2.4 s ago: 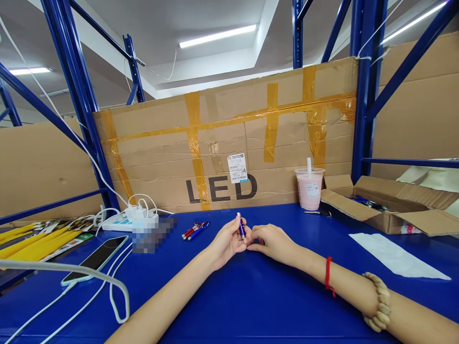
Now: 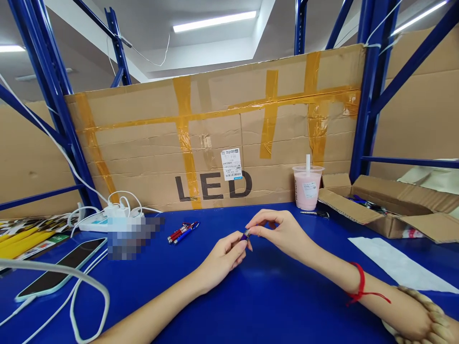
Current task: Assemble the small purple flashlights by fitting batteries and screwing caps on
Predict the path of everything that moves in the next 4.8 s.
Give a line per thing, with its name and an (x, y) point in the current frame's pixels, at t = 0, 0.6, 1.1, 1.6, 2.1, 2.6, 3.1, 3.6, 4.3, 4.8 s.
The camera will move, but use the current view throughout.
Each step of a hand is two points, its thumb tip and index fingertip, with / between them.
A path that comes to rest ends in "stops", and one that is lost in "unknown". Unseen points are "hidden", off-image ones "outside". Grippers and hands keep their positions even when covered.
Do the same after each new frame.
purple flashlight body: (242, 238) (244, 251) (243, 250) (243, 242) (239, 234) (239, 234) (242, 244) (240, 242) (239, 235) (236, 233)
left hand: (249, 238)/(250, 251) (248, 252)/(250, 265) (247, 252)/(252, 260) (244, 246)/(253, 241) (240, 236)/(249, 232) (240, 237)/(248, 235) (243, 246)/(248, 248) (241, 245)/(252, 239) (238, 237)/(245, 234) (236, 235)/(243, 230)
right hand: (247, 229)/(246, 231) (251, 252)/(257, 252) (250, 248)/(258, 263) (247, 243)/(256, 259) (246, 235)/(248, 231) (249, 230)/(247, 233) (248, 240)/(251, 242) (243, 242)/(250, 246) (245, 235)/(247, 235) (246, 234)/(239, 223)

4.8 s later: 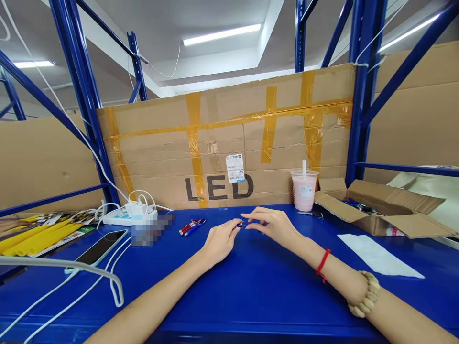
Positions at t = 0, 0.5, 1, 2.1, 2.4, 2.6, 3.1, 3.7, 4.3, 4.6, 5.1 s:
purple flashlight body: (238, 226) (241, 225) (240, 228) (239, 232) (242, 237) (243, 238) (240, 235) (241, 230) (245, 235) (244, 237) (243, 240)
left hand: (238, 227)/(244, 224) (239, 227)/(246, 222) (240, 229)/(248, 229) (240, 233)/(243, 234) (241, 239)/(243, 244) (242, 240)/(242, 245) (241, 237)/(246, 237) (243, 232)/(251, 230) (244, 238)/(249, 240) (246, 240)/(249, 244) (245, 241)/(249, 248)
right hand: (247, 226)/(240, 218) (247, 225)/(240, 221) (245, 226)/(244, 228) (245, 233)/(246, 237) (245, 240)/(249, 240) (243, 240)/(250, 239) (237, 233)/(250, 239) (239, 230)/(250, 236) (244, 232)/(255, 240) (246, 235)/(252, 244) (246, 239)/(253, 252)

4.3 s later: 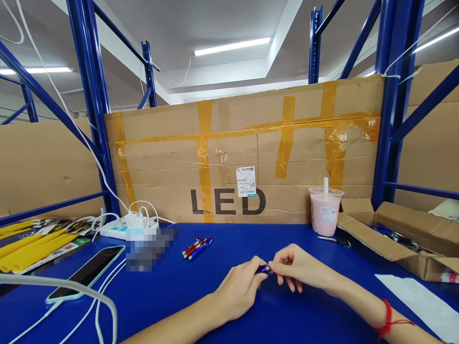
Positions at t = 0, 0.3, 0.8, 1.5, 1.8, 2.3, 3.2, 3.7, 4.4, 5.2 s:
purple flashlight body: (262, 269) (262, 274) (261, 278) (260, 283) (260, 283) (257, 274) (254, 270) (254, 269) (254, 263) (258, 268)
left hand: (261, 274)/(267, 277) (264, 279)/(268, 284) (263, 279)/(268, 289) (265, 287)/(270, 292) (264, 287)/(267, 289) (259, 278)/(268, 277) (259, 275)/(265, 271) (258, 273)/(266, 269) (255, 265)/(263, 264) (260, 270)/(266, 276)
right hand: (264, 269)/(276, 279) (266, 275)/(273, 286) (265, 280)/(273, 295) (266, 283)/(283, 306) (262, 280)/(283, 305) (259, 271)/(275, 296) (259, 270)/(268, 277) (260, 269)/(268, 277) (263, 267)/(260, 263) (267, 269)/(269, 273)

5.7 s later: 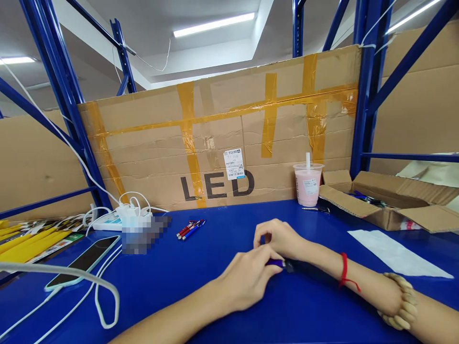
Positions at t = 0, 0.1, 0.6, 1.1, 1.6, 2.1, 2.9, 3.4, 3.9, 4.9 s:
purple flashlight body: (275, 263) (272, 253) (244, 229) (245, 228) (243, 228) (241, 224) (241, 233) (239, 227) (242, 228) (244, 236)
purple flashlight cap: (260, 234) (259, 234) (257, 237) (271, 231) stops
silver button battery: hidden hidden hidden (253, 278) (253, 278) (253, 278) (253, 254) (254, 252) (256, 222) (247, 234)
silver button battery: hidden (355, 330) (355, 330) (355, 330) (355, 330) (292, 273) hidden hidden (255, 248) (255, 248)
silver button battery: hidden outside outside outside outside (290, 279) hidden hidden (250, 251) (250, 251)
left hand: (272, 261)/(277, 260) (270, 252)/(275, 252) (248, 228)/(250, 231) (250, 231)/(251, 231) (247, 228)/(249, 231) (244, 225)/(247, 228) (246, 232)/(245, 232) (246, 228)/(245, 230) (248, 228)/(250, 234) (250, 236)/(253, 242)
right hand: (260, 245)/(259, 248) (260, 249)/(254, 251) (247, 241)/(247, 246) (263, 230)/(268, 236) outside (289, 286)/(285, 281) (257, 276)/(253, 271) (256, 260)/(254, 260) (258, 223)/(254, 224) (253, 237)/(249, 234)

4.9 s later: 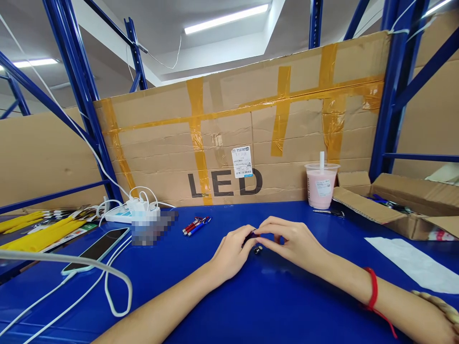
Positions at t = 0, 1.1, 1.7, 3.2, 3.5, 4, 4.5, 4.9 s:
purple flashlight body: (250, 236) (247, 234) (250, 235) (247, 235) (241, 231) (243, 232) (244, 233) (247, 237)
silver button battery: (260, 248) (261, 249) (257, 226) (253, 233) hidden hidden hidden hidden
left hand: (255, 236)/(259, 242) (254, 233)/(255, 240) (256, 234)/(257, 241) (254, 236)/(255, 240) (247, 232)/(249, 237) (248, 233)/(249, 236) (250, 235)/(251, 238) (253, 238)/(253, 241)
right hand: (259, 237)/(255, 234) (264, 249)/(263, 250) (260, 227)/(255, 229) (259, 235)/(258, 235) (256, 248)/(255, 245) (259, 256)/(252, 253) (259, 255)/(257, 255) (260, 255)/(257, 255)

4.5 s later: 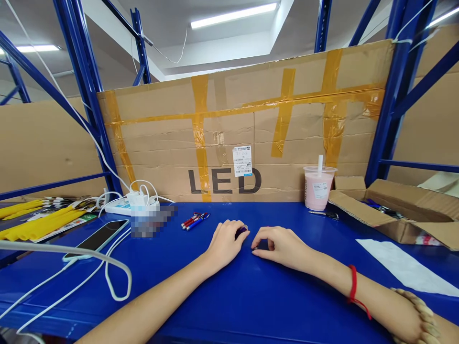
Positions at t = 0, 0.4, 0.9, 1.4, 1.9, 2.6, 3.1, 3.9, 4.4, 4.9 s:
silver button battery: (255, 248) (255, 249) (255, 248) (256, 249) (257, 252) (257, 254) (256, 254) (255, 251) (255, 248) (259, 238)
left hand: (247, 232)/(248, 235) (249, 235)/(250, 238) (251, 236)/(251, 240) (251, 236)/(252, 240) (253, 234)/(251, 239) (252, 231)/(247, 241) (250, 235)/(251, 240) (252, 232)/(251, 239) (249, 227)/(246, 238) (244, 225)/(238, 237)
right hand: (254, 251)/(253, 251) (255, 251)/(253, 252) (255, 252)/(253, 251) (255, 252)/(253, 251) (252, 259)/(253, 252) (253, 263)/(252, 255) (254, 261)/(251, 255) (254, 255)/(253, 253) (253, 254)/(255, 249) (255, 243)/(261, 239)

